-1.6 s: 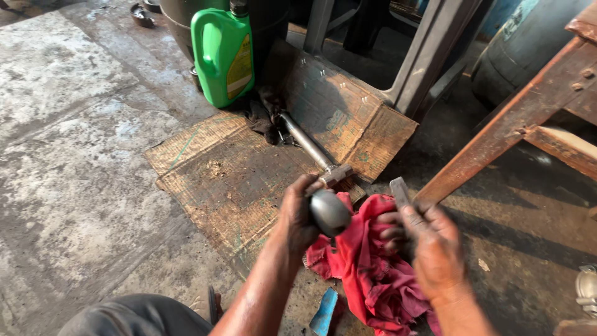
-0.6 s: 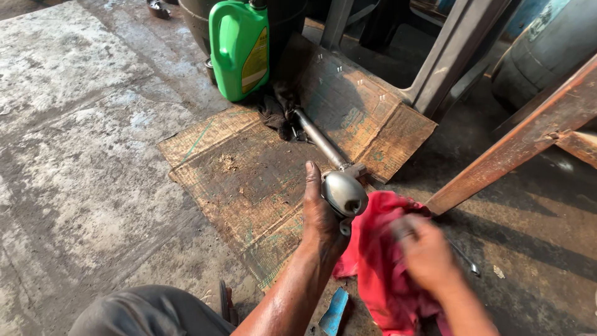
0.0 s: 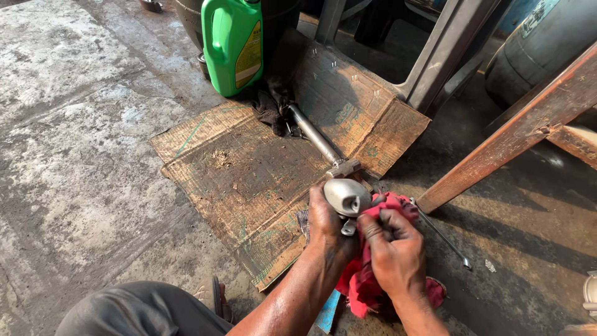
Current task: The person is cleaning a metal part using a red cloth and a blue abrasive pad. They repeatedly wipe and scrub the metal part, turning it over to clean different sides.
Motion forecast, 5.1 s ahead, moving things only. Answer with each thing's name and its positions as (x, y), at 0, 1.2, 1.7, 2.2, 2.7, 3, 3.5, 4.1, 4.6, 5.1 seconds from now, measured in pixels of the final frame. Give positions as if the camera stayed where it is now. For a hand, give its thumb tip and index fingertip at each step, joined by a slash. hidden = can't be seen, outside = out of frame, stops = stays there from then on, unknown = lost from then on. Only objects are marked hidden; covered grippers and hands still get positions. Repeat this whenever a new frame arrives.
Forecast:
flat metal blade: (384, 227) (415, 214) (386, 214) (389, 221) (380, 214) (380, 212) (379, 212) (381, 211) (377, 215) (392, 221)
left hand: (322, 182)/(352, 179) (322, 187)/(351, 179) (313, 173)/(356, 166) (328, 181)/(357, 166) (325, 182)/(358, 175) (322, 180)/(357, 166) (318, 179)/(355, 167) (318, 179)/(358, 165) (313, 184)/(355, 172) (319, 182)/(356, 171)
right hand: (368, 219)/(367, 222) (386, 218)/(390, 234) (388, 222)/(388, 216) (385, 222)/(385, 209) (382, 223)/(380, 207) (384, 221)/(383, 207) (381, 224)/(379, 205) (384, 222)/(379, 205) (384, 223)/(382, 208) (389, 224)/(388, 215)

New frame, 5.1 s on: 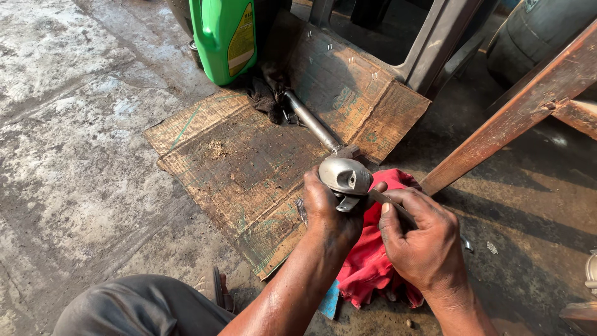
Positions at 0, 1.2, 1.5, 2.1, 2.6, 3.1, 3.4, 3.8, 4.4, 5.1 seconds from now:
silver metal part with lever: (345, 178) (330, 174) (336, 174) (347, 176) (367, 174) (364, 177) (375, 178) (376, 188) (377, 186) (343, 183)
red cloth: (370, 252) (370, 252) (370, 252) (386, 225) (364, 236) (375, 237) (372, 242) (376, 240) (382, 242) (382, 220)
flat metal blade: (388, 204) (443, 226) (404, 197) (445, 197) (430, 196) (413, 195) (401, 195) (386, 205) (406, 200) (373, 220)
left hand: (314, 168)/(352, 156) (281, 159)/(322, 153) (285, 157)/(330, 150) (326, 148)/(332, 160) (362, 163)/(371, 163) (348, 154)/(364, 158) (374, 168)/(377, 167) (370, 174)/(375, 178) (362, 167)/(376, 172) (306, 158)/(334, 159)
right hand: (385, 207)/(384, 199) (437, 228)/(436, 206) (404, 206)/(396, 197) (424, 198)/(425, 196) (379, 193)/(382, 186) (387, 197)/(392, 196) (390, 196)/(387, 192) (388, 216)/(388, 213) (390, 193)/(392, 184) (357, 210)/(351, 202)

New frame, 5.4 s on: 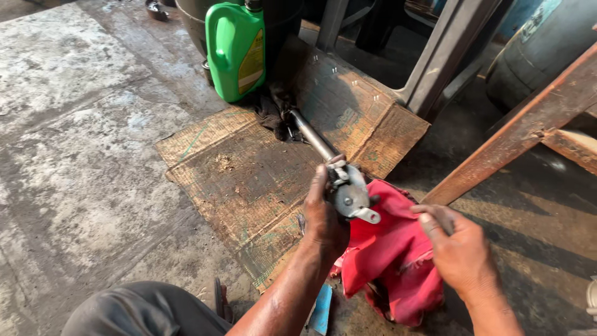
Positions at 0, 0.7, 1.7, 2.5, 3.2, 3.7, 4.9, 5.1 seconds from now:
silver metal part with lever: (349, 193) (359, 200) (349, 196) (335, 194) (364, 202) (342, 197) (307, 179) (322, 185)
red cloth: (392, 254) (392, 252) (401, 234) (374, 235) (367, 248) (366, 244) (384, 246) (384, 246)
flat metal blade: (442, 220) (442, 210) hidden hidden hidden hidden (515, 210) (441, 244)
left hand: (318, 168)/(341, 160) (328, 169)/(348, 176) (366, 187)/(360, 189) (308, 167)/(320, 167) (354, 189)/(367, 193) (301, 168)/(334, 172) (253, 146)/(292, 148) (284, 141)/(324, 155)
right hand: (426, 219)/(417, 216) (415, 207)/(414, 202) (371, 242)/(390, 189) (344, 260)/(345, 244) (390, 220)/(392, 212) (395, 223)/(392, 209) (493, 209)/(503, 210) (442, 256)/(440, 252)

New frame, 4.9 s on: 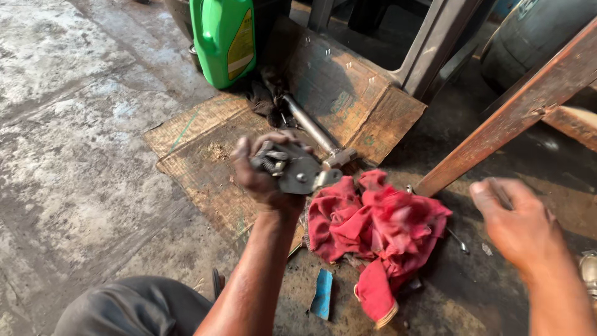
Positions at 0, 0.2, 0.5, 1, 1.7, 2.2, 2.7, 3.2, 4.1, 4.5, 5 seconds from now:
silver metal part with lever: (295, 170) (310, 176) (324, 194) (358, 257) (374, 241) (366, 243) (353, 211) (330, 191) (335, 194) (346, 204) (355, 214)
red cloth: (378, 233) (378, 233) (378, 233) (387, 244) (383, 248) (380, 251) (377, 239) (364, 240) (365, 240) (366, 245) (368, 250)
flat metal blade: (499, 194) (430, 230) (429, 224) (428, 213) (419, 207) (412, 211) (401, 215) (390, 220) (375, 215) (380, 223) (389, 218)
left hand: (238, 138)/(279, 139) (270, 133)/(312, 146) (310, 144)/(334, 154) (400, 232)/(392, 210) (397, 207)/(397, 202) (380, 189)/(384, 205) (327, 161)/(346, 183) (286, 149)/(306, 170) (294, 154)/(322, 170) (319, 155)/(335, 179) (330, 156)/(343, 185)
right hand: (479, 194)/(488, 194) (430, 241)/(428, 238) (394, 249)/(400, 240) (407, 216)/(401, 210) (407, 209)/(400, 208) (393, 204)/(392, 191) (393, 205)/(389, 200) (384, 218)/(378, 208) (378, 223)/(373, 214) (367, 236)/(361, 223) (382, 223)/(369, 218)

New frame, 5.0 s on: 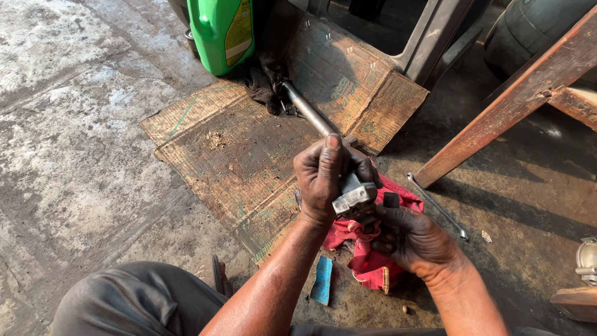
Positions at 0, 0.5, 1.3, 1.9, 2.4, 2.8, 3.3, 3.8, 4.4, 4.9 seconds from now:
silver metal part with lever: (355, 198) (343, 193) (325, 189) (347, 184) (346, 167) (350, 167) (264, 144) (352, 161) (347, 162) (358, 176)
red cloth: (368, 235) (374, 237) (373, 234) (372, 233) (373, 234) (368, 232) (370, 247) (387, 232) (402, 230) (394, 232)
flat metal blade: (391, 203) (389, 202) (381, 202) (393, 201) (387, 202) (387, 193) (408, 188) (434, 181) (474, 177) (431, 179)
left hand: (330, 138)/(343, 169) (320, 133)/(339, 161) (280, 133)/(322, 153) (295, 133)/(350, 152) (369, 157)/(357, 157) (376, 165)/(366, 149) (259, 118)/(268, 133) (347, 133)/(353, 151) (341, 134)/(347, 152) (352, 152)/(354, 168)
right hand: (384, 208)/(370, 203) (379, 202)/(364, 208) (385, 207)/(370, 208) (382, 204)/(373, 211) (368, 205)/(365, 208) (374, 189)/(366, 184) (391, 224)/(385, 219) (413, 175)/(420, 187) (444, 172)/(424, 173) (419, 165)/(413, 181)

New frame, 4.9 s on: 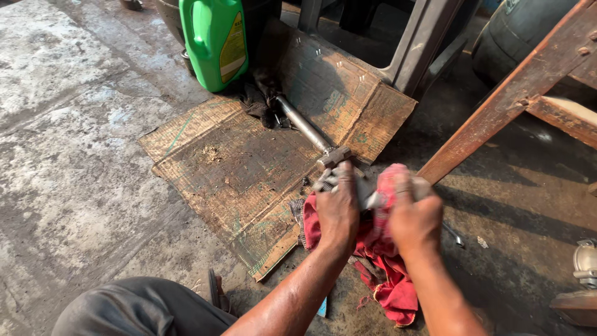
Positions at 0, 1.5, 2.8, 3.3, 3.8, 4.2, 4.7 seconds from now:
silver metal part with lever: (351, 188) (306, 164) (322, 184) (313, 180) (335, 181) (335, 185) (310, 175)
red cloth: (382, 243) (400, 223) stops
flat metal blade: (421, 189) (349, 283) stops
blue abrasive pad: (323, 307) (328, 242) (327, 202) (315, 226) (362, 178) (371, 177) (368, 219)
left hand: (344, 165)/(347, 181) (290, 151)/(294, 141) (322, 165)/(330, 157) (309, 157)/(318, 155) (325, 172)/(333, 163) (325, 174)/(330, 162) (297, 160)/(307, 161)
right hand: (409, 176)/(404, 191) (331, 242)/(335, 242) (342, 211)/(352, 176) (331, 229)/(338, 201) (356, 205)/(371, 171) (362, 209)/(371, 182) (357, 226)/(361, 221)

